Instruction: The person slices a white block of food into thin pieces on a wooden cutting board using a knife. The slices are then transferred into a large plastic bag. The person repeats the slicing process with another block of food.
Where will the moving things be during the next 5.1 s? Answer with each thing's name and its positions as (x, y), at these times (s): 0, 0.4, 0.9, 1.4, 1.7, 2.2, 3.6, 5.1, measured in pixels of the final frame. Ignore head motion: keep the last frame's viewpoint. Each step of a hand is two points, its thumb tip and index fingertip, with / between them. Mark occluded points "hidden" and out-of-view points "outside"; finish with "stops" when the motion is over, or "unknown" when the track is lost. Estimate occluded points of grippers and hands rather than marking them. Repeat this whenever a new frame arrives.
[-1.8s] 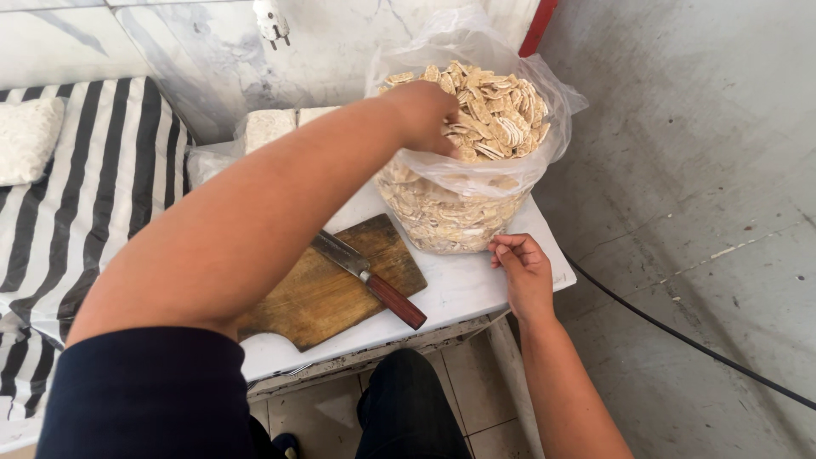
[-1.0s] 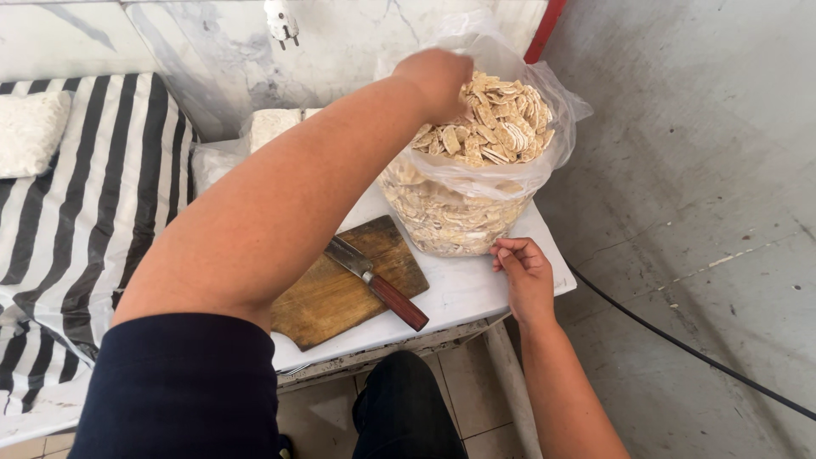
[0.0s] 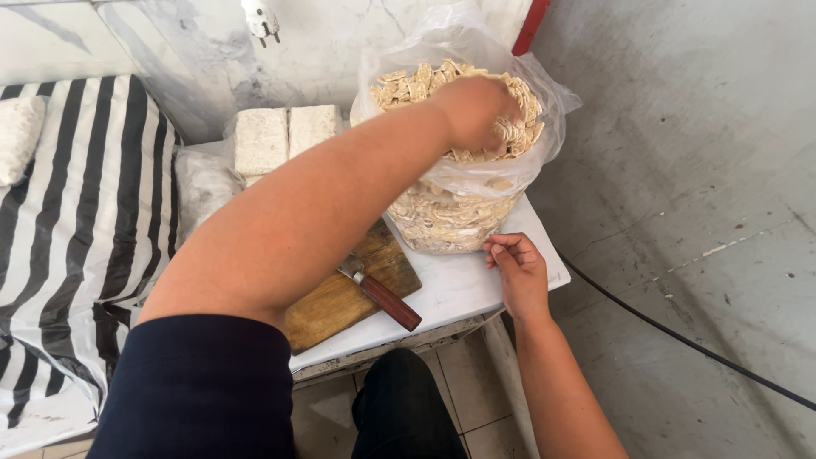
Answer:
white tempeh block: (15, 138) (15, 138) (15, 138) (15, 138) (15, 138) (15, 138) (15, 138) (167, 117)
left hand: (493, 144)/(509, 118) (493, 94)/(503, 90) (508, 101)/(516, 91) (492, 95)/(505, 67) (494, 111)/(509, 105) (492, 149)/(512, 133) (436, 225)/(442, 169) (30, 159)/(38, 153)
right hand: (495, 248)/(492, 239) (495, 247)/(492, 239) (495, 247)/(492, 240) (495, 247)/(492, 240) (495, 246)/(492, 239) (496, 247)/(494, 240) (480, 243)/(481, 234) (369, 305)/(381, 285)

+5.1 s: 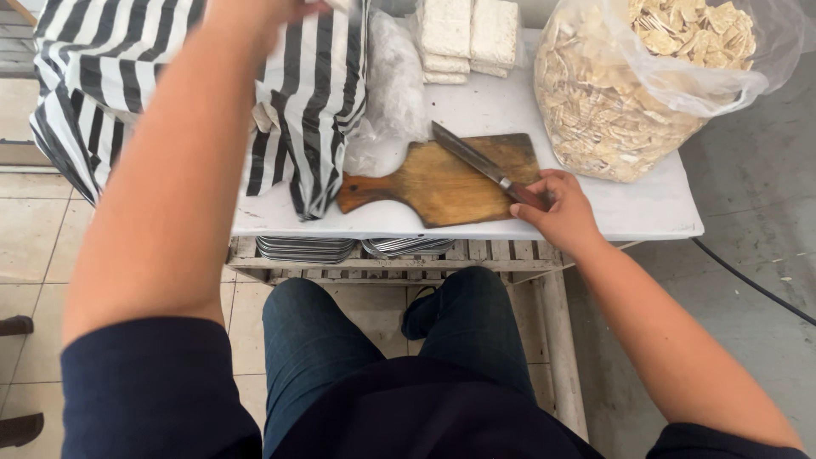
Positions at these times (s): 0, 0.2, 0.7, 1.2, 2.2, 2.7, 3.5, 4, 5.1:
knife with wooden handle: (501, 180) (517, 173) (539, 183) (526, 204) (510, 226) (513, 226) (490, 183) (510, 204) (514, 220)
white tempeh block: (342, 5) (455, 35) (471, 184) (476, 183) (473, 184) (476, 184) (477, 180) (484, 177) (474, 168)
clear plastic wrapper: hidden (494, 41) (507, 174) (507, 177) (511, 172) (514, 171) (508, 158) stops
left hand: outside (412, 88)/(407, 49) (443, 197)/(456, 168) (478, 223)/(467, 178) (487, 228)/(478, 183) (490, 228)/(469, 176) (484, 221)/(472, 177) stops
right hand: (516, 209)/(529, 195) (529, 205)/(542, 194) (555, 214)/(551, 213) (542, 242)/(540, 209) (531, 263)/(520, 230) (533, 263)/(521, 228) (506, 211)/(496, 184) (529, 233)/(515, 207) (533, 249)/(520, 221)

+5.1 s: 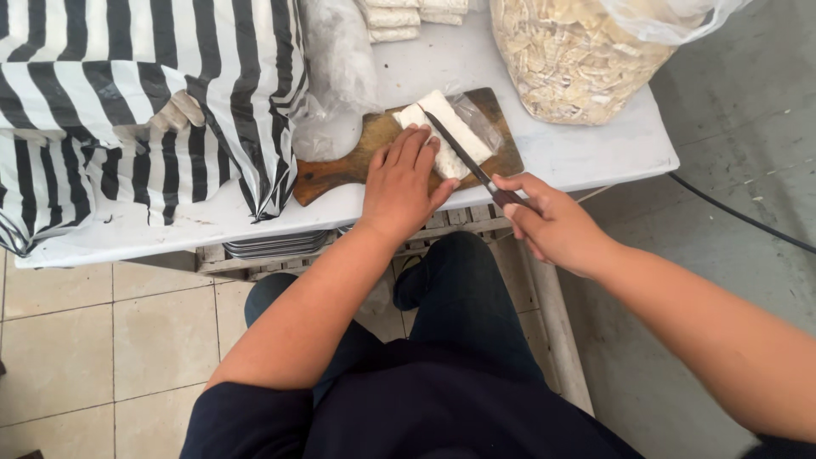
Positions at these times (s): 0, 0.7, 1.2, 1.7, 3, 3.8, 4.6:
knife with wooden handle: (487, 182) (468, 169) (551, 235) (471, 83) (524, 41) (696, 28) (553, 31)
white tempeh half block: hidden hidden hidden hidden hidden (560, 111) (454, 113)
clear plastic wrapper: (476, 122) (477, 126) (474, 126) (468, 132) (463, 142) (576, 131) (465, 145)
left hand: (453, 184)/(435, 141) (450, 184)/(434, 141) (438, 177)/(425, 131) (448, 165)/(419, 113) (433, 119)/(435, 122) (446, 101)/(413, 92) (465, 137)/(470, 108)
right hand: (509, 210)/(493, 182) (485, 198)/(472, 172) (586, 270)/(566, 236) (462, 134)/(472, 127) (474, 106)/(498, 90) (602, 93)/(630, 74) (500, 105)/(519, 92)

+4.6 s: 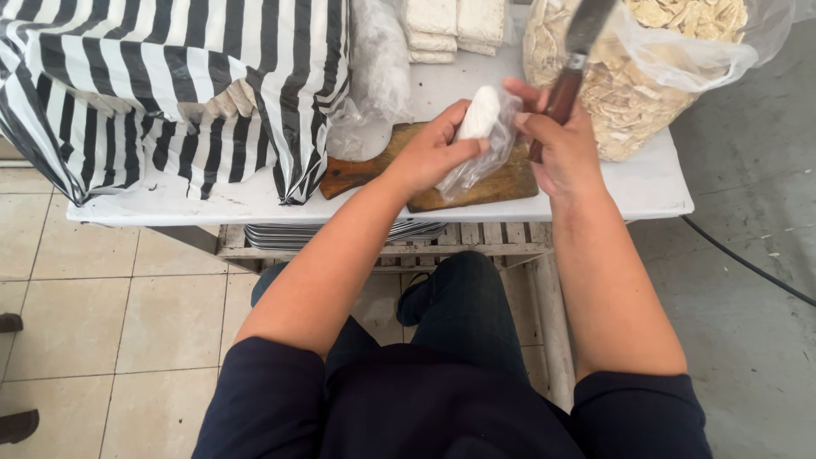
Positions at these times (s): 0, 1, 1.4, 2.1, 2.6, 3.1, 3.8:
knife with wooden handle: (578, 56) (572, 74) (625, 94) (680, 141) (680, 140) (556, 128) (393, 73)
white tempeh block: hidden hidden (451, 159) (464, 150) (470, 139) (449, 157) (449, 157)
white tempeh half block: (477, 122) (465, 134) (441, 72) (455, 119) hidden hidden hidden
clear plastic wrapper: (485, 153) (485, 154) (501, 142) (541, 189) (538, 189) (500, 172) hidden
left hand: (485, 145)/(493, 120) (466, 106)/(470, 118) (427, 59)/(430, 64) (472, 122)/(438, 98) (489, 157)/(470, 105) (489, 171)/(499, 143) (350, 163)/(345, 145)
right hand: (521, 120)/(541, 109) (513, 128)/(537, 115) (551, 143)/(575, 134) (595, 183)/(622, 171) (592, 182)/(619, 172) (494, 177)/(507, 168) (382, 135)/(403, 102)

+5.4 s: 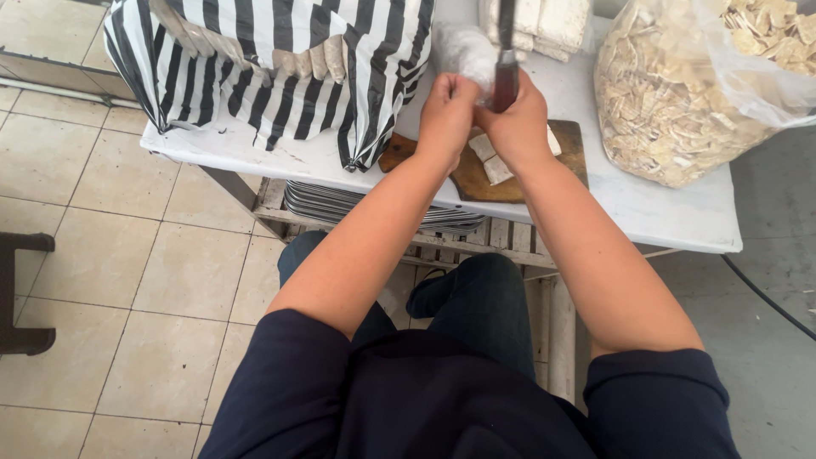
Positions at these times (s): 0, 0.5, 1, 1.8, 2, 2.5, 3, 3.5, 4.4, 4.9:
knife with wooden handle: (507, 51) (537, 35) (550, 30) (571, 97) (597, 145) (596, 192) (585, 201) (580, 197) stops
white tempeh block: (502, 156) (502, 156) (502, 156) (502, 156) (502, 156) (537, 152) (536, 154) (536, 155) (530, 148) (530, 147)
left hand: (472, 88)/(467, 85) (472, 95)/(472, 89) (489, 115)/(481, 73) (451, 115)/(447, 81) (488, 134)/(487, 98) (526, 183)/(537, 130) (522, 186)/(538, 135) (527, 187)/(537, 134) (552, 173)/(566, 144) (554, 170)/(564, 145)
right hand: (473, 110)/(493, 89) (498, 87)/(517, 72) (499, 90)/(521, 72) (551, 141)/(562, 129) (602, 175)/(604, 158) (602, 231)/(601, 195) (585, 242)/(589, 202) (583, 236)/(587, 197) (576, 230)/(581, 192) (594, 223)/(588, 194)

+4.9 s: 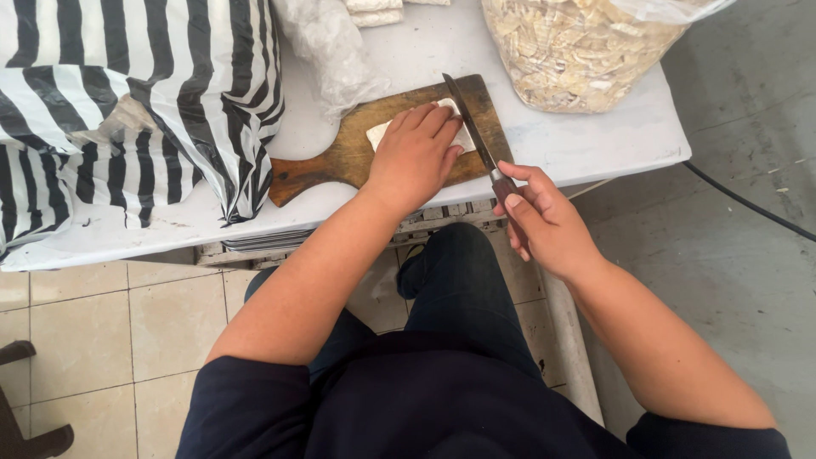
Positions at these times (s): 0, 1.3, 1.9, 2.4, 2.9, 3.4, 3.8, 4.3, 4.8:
knife with wooden handle: (492, 167) (482, 150) (487, 165) (479, 153) (486, 160) (488, 159) (486, 167) (472, 153) (486, 164)
right hand: (510, 200)/(500, 167) (497, 178)/(487, 152) (507, 192)/(493, 168) (497, 176)/(485, 156) (505, 186)/(493, 161) (502, 187)/(493, 160) (504, 196)/(492, 170) (487, 178)/(475, 155) (501, 190)/(490, 164)

